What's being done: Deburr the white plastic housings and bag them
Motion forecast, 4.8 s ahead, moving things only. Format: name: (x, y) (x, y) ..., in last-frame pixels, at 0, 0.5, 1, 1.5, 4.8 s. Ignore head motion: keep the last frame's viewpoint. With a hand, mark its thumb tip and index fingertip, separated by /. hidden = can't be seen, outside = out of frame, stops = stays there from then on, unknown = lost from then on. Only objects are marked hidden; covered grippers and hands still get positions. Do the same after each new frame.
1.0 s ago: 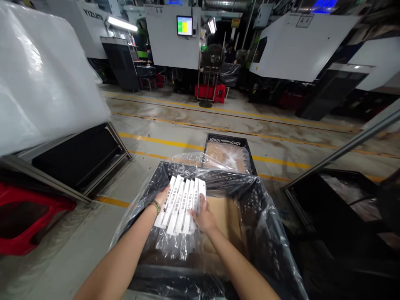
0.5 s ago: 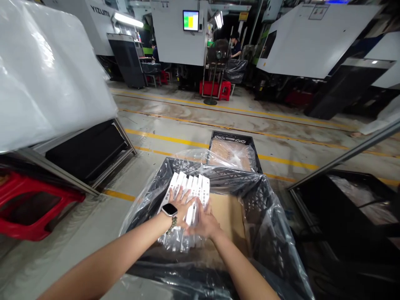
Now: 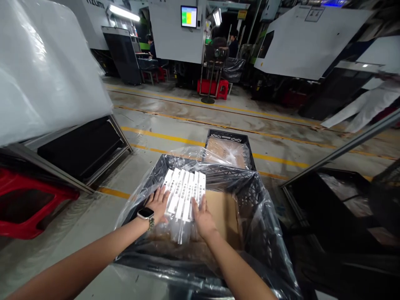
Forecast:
left hand: (166, 222)/(173, 193) (177, 219)/(183, 194) stops
right hand: (198, 218)/(194, 199) (201, 222)/(200, 198) (197, 217)/(194, 200) (195, 227)/(206, 193) unknown

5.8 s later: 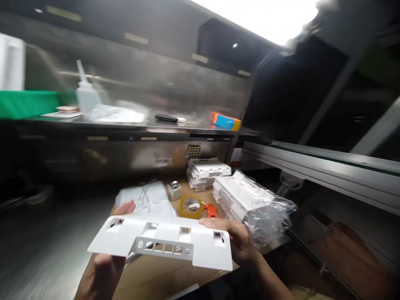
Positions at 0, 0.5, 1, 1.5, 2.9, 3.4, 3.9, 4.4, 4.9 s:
white plastic housing: (162, 240) (138, 267) (139, 265) (152, 252) (139, 249) (129, 255) (111, 262) (117, 264) (118, 265)
small white sponge block: (193, 207) (193, 207) (193, 207) (193, 207) (193, 207) (193, 207) (191, 207) (188, 221) (177, 235)
left hand: (97, 259)/(127, 204) (58, 295)/(89, 243) unknown
right hand: (217, 238)/(204, 227) (194, 248)/(186, 239) (192, 243)/(184, 234) (200, 236)/(190, 230) (209, 229)/(209, 221) (210, 218)/(208, 214) (188, 203)/(191, 203) (181, 225)/(183, 213) (168, 235)/(169, 229)

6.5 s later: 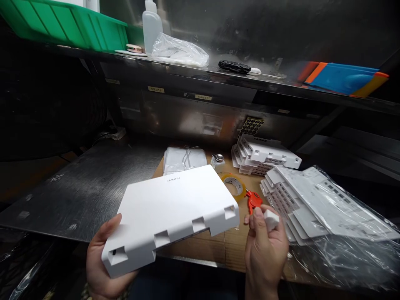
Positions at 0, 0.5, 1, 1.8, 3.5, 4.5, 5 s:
white plastic housing: (172, 212) (179, 219) (184, 219) (189, 217) (183, 194) hidden outside
small white sponge block: (270, 220) (247, 218) (248, 220) (252, 220) hidden (230, 187) (230, 187)
left hand: (123, 219)/(131, 201) (99, 224)/(143, 203) (102, 224)/(151, 209) (154, 196)/(158, 189) (122, 176)/(141, 172) unknown
right hand: (256, 209)/(261, 209) (235, 215)/(230, 208) (235, 217)/(231, 208) (239, 217)/(235, 210) (239, 191)/(235, 182) unknown

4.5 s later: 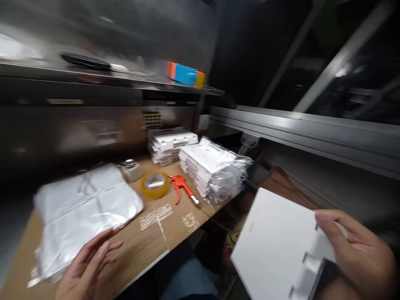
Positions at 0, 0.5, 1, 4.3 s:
white plastic housing: (284, 248) (300, 233) (286, 218) hidden
yellow woven sack: (233, 242) (233, 242) (251, 228) hidden
right hand: (314, 213)/(310, 218) (325, 215)/(331, 221) (303, 198)/(308, 202) (178, 207)/(163, 197)

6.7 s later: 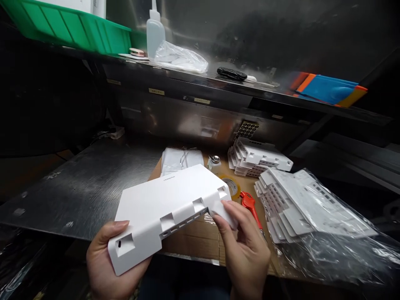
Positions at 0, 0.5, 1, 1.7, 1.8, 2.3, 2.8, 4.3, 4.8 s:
white plastic housing: hidden (170, 213) (173, 211) (177, 208) (182, 209) (178, 202) (161, 203) (182, 204) (180, 197)
small white sponge block: (226, 214) (225, 218) (244, 222) (182, 240) (185, 248) (186, 237) (173, 242) (253, 234) (262, 231)
right hand: (218, 218)/(224, 204) (214, 213)/(218, 207) (238, 229)/(242, 224) (179, 236)/(178, 229) (183, 243)/(182, 236) (184, 233)/(187, 226) (166, 236)/(166, 229) (251, 231)/(259, 225) (263, 231)/(270, 223)

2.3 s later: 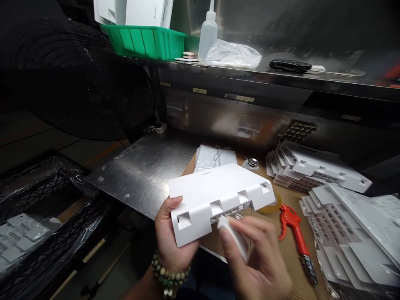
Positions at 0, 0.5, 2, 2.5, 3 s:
white plastic housing: (219, 198) (205, 195) (220, 201) (218, 194) (219, 211)
small white sponge block: (231, 234) (218, 235) (309, 256) (325, 258) (300, 236)
left hand: (182, 195)/(188, 181) (182, 204)/(182, 187) (176, 184)/(190, 179) (160, 192)/(176, 179) unknown
right hand: (228, 230)/(232, 223) (210, 227)/(212, 220) (307, 253)/(317, 249) (327, 258)/(338, 251) (300, 243)/(295, 230)

